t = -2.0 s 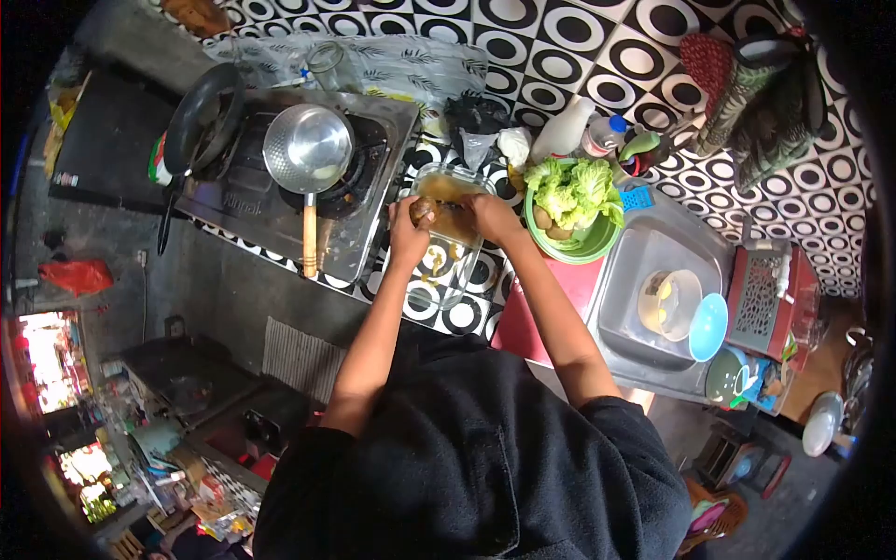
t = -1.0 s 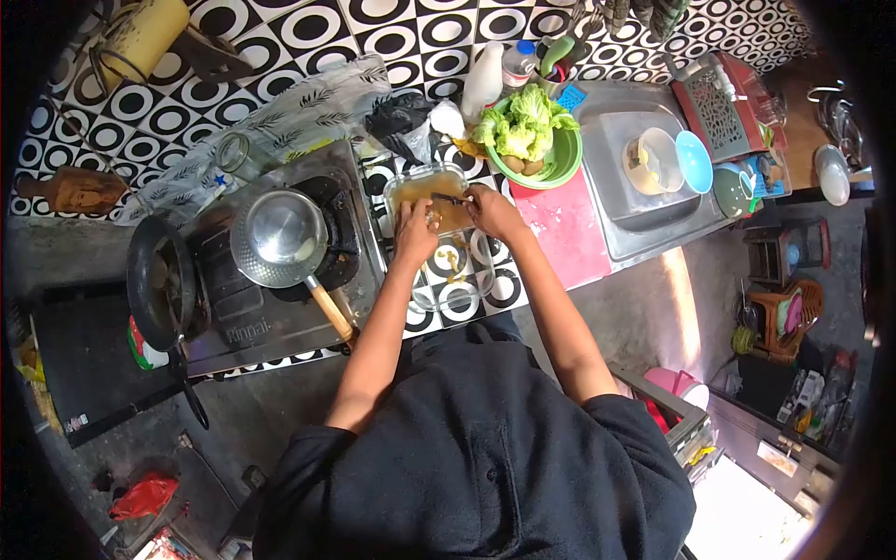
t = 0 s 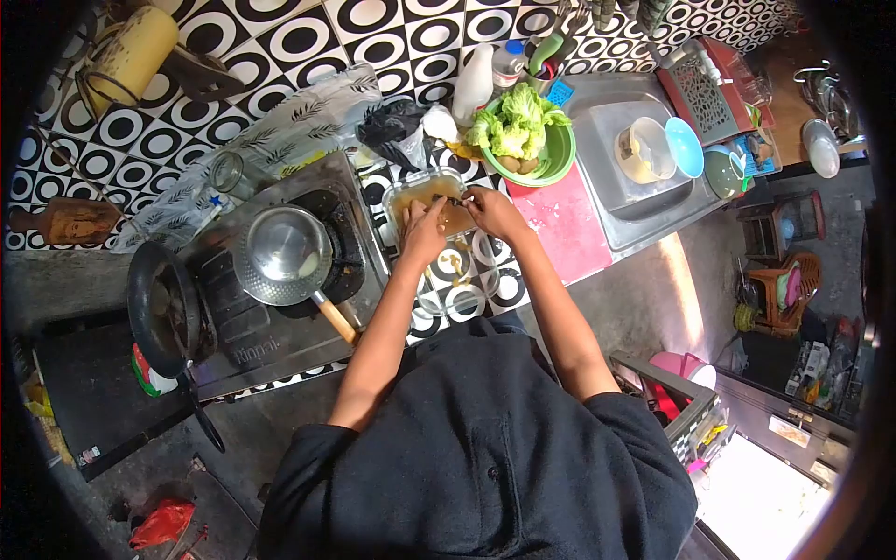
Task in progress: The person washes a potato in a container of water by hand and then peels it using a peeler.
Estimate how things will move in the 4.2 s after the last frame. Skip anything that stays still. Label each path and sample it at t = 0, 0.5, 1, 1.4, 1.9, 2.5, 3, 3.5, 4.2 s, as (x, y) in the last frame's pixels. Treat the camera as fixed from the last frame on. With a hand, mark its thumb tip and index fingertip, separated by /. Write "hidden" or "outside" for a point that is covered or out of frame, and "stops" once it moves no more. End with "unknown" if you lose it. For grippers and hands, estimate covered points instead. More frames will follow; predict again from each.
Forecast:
left hand: (439, 230)/(443, 197) (440, 227)/(445, 203) (437, 226)/(433, 200) (434, 223)/(420, 201) (432, 224)/(416, 205) (431, 223)/(413, 204) (430, 221)/(413, 203) (444, 233)/(439, 202) (441, 224)/(435, 205)

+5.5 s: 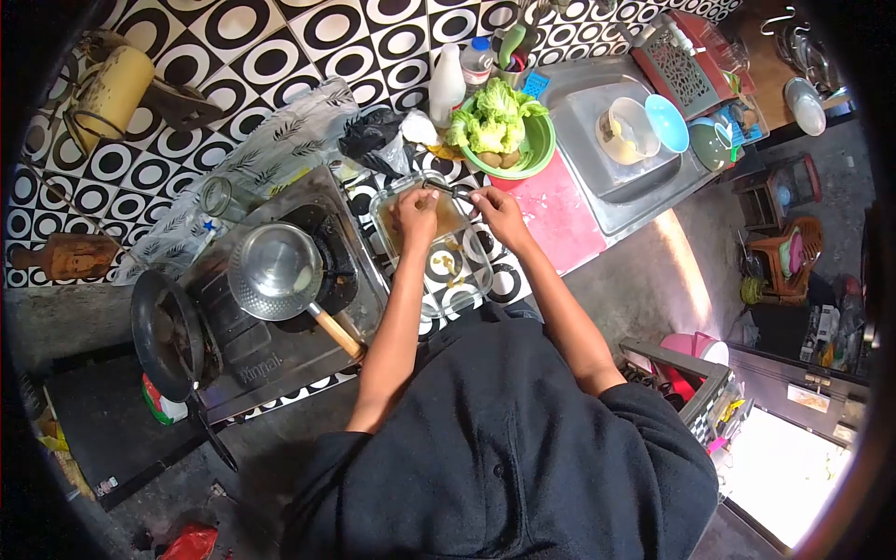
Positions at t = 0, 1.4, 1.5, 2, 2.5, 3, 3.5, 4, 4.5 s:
black vegetable peeler: (449, 190) (455, 200) (456, 200) (456, 198) (437, 196) (427, 206) stops
left hand: (436, 193)/(429, 194) (418, 224)/(417, 202) (416, 222)/(413, 200) (420, 218)/(406, 199) (414, 221)/(402, 206) (399, 219)/(396, 212) (396, 225)/(399, 218) stops
right hand: (474, 196)/(470, 200) (481, 206)/(477, 209) (481, 206)/(477, 208) (480, 204)/(476, 208) (458, 208)/(450, 204) stops

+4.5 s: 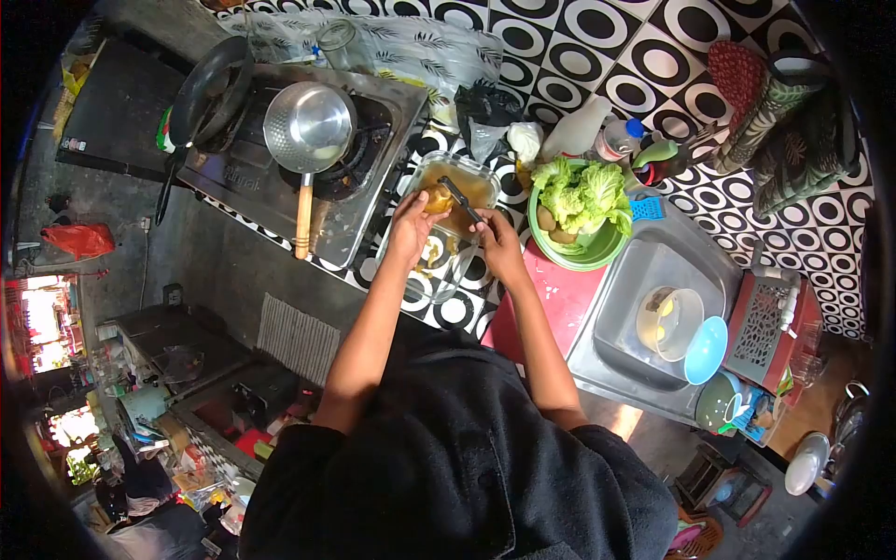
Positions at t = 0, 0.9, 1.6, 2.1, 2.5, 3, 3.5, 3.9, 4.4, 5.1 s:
brown potato: (437, 202) (446, 202) (444, 205) (436, 204) (423, 199) (427, 198) (434, 205) (423, 203) (419, 206) (441, 220)
black vegetable peeler: (462, 200) (466, 194) (468, 199) (465, 199) (460, 201) (461, 202) (460, 216) (447, 212) (443, 213) (467, 226)
left hand: (422, 192)/(436, 190) (433, 194)/(444, 191) (431, 198)/(443, 187) (430, 199)/(436, 188) (425, 197)/(417, 183) (423, 196)/(426, 184) (425, 194)/(438, 185) (418, 190)/(428, 188) (416, 202)/(421, 195) (438, 222)/(438, 208)
right hand: (479, 224)/(474, 214) (486, 216)/(481, 207) (486, 225)/(482, 214) (482, 220)/(482, 210) (475, 216)/(475, 208) (478, 218)/(478, 212) (472, 244)/(469, 231) (460, 241)/(457, 229) (461, 242)/(456, 230) (489, 255)/(483, 242)

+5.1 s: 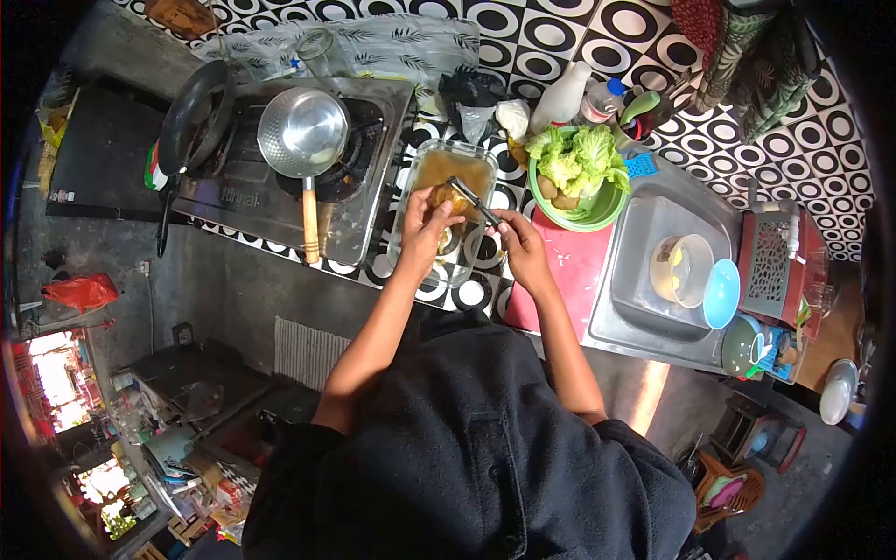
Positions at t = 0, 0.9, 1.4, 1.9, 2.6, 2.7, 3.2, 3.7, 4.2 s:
brown potato: (448, 200) (439, 209) (421, 212) (414, 219) stops
black vegetable peeler: (475, 202) (468, 203) (455, 193) (451, 187) stops
left hand: (446, 202)/(443, 189) (436, 209)/(433, 197) (417, 214)/(415, 205) (410, 221)/(406, 213) stops
right hand: (500, 226)/(492, 215) (494, 223)/(486, 212) (476, 199)/(475, 196) (471, 198)/(471, 187) stops

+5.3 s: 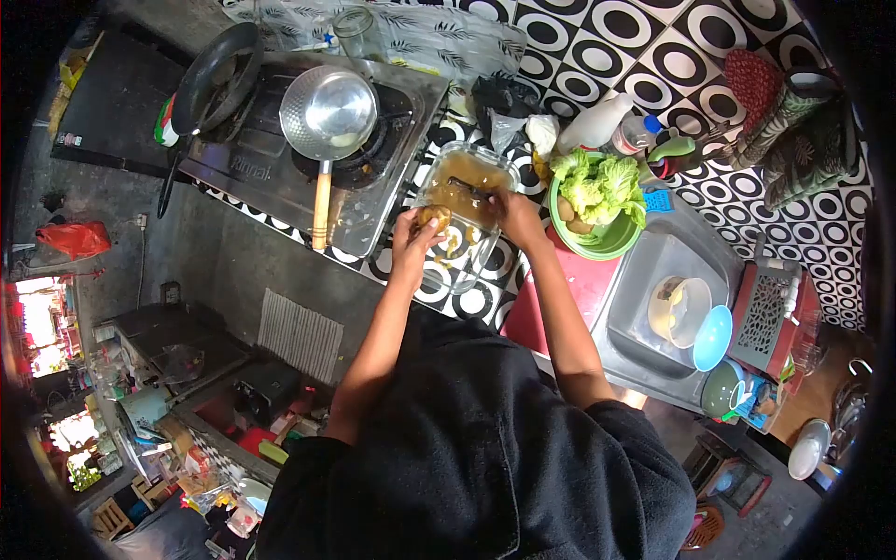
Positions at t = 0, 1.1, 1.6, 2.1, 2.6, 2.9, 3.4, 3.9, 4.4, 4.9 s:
brown potato: (434, 220) (463, 219) (465, 221) (466, 221) (458, 219) (441, 237) (439, 246) stops
left hand: (432, 219)/(427, 208) (468, 207)/(457, 188) (472, 212)/(456, 186) (475, 213)/(458, 190) (469, 218)/(450, 193) (448, 246)/(436, 214) (446, 197)/(445, 192) (459, 180)/(462, 182) stops

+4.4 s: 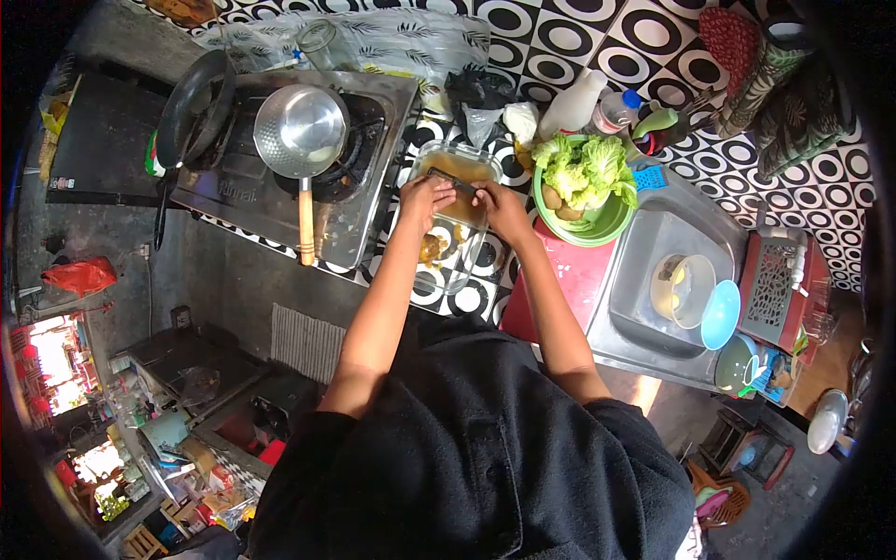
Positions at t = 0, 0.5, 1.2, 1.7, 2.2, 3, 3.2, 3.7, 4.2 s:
brown potato: (427, 248) (427, 248) (427, 248) (427, 248) (427, 248) (430, 249) (433, 246) (451, 213) (442, 204)
black vegetable peeler: (456, 182) (456, 180) (460, 180) (474, 179) (486, 189) (487, 218) (483, 220) (476, 214) (467, 199)
left hand: (439, 177)/(444, 180) (441, 176)/(442, 179) (445, 174)/(447, 177) (451, 184)/(451, 186) (443, 187)/(446, 181) (417, 269)/(440, 240) (424, 262)/(443, 236) (446, 232)/(458, 198) (437, 220)/(448, 184)
right hand: (480, 191)/(475, 187) (479, 192)/(475, 187) (482, 194)/(480, 188) (492, 197)/(491, 192) (502, 213)/(500, 210) (494, 247)/(495, 239) (490, 250)/(492, 242) (480, 247)/(481, 236) (475, 230)/(475, 219)

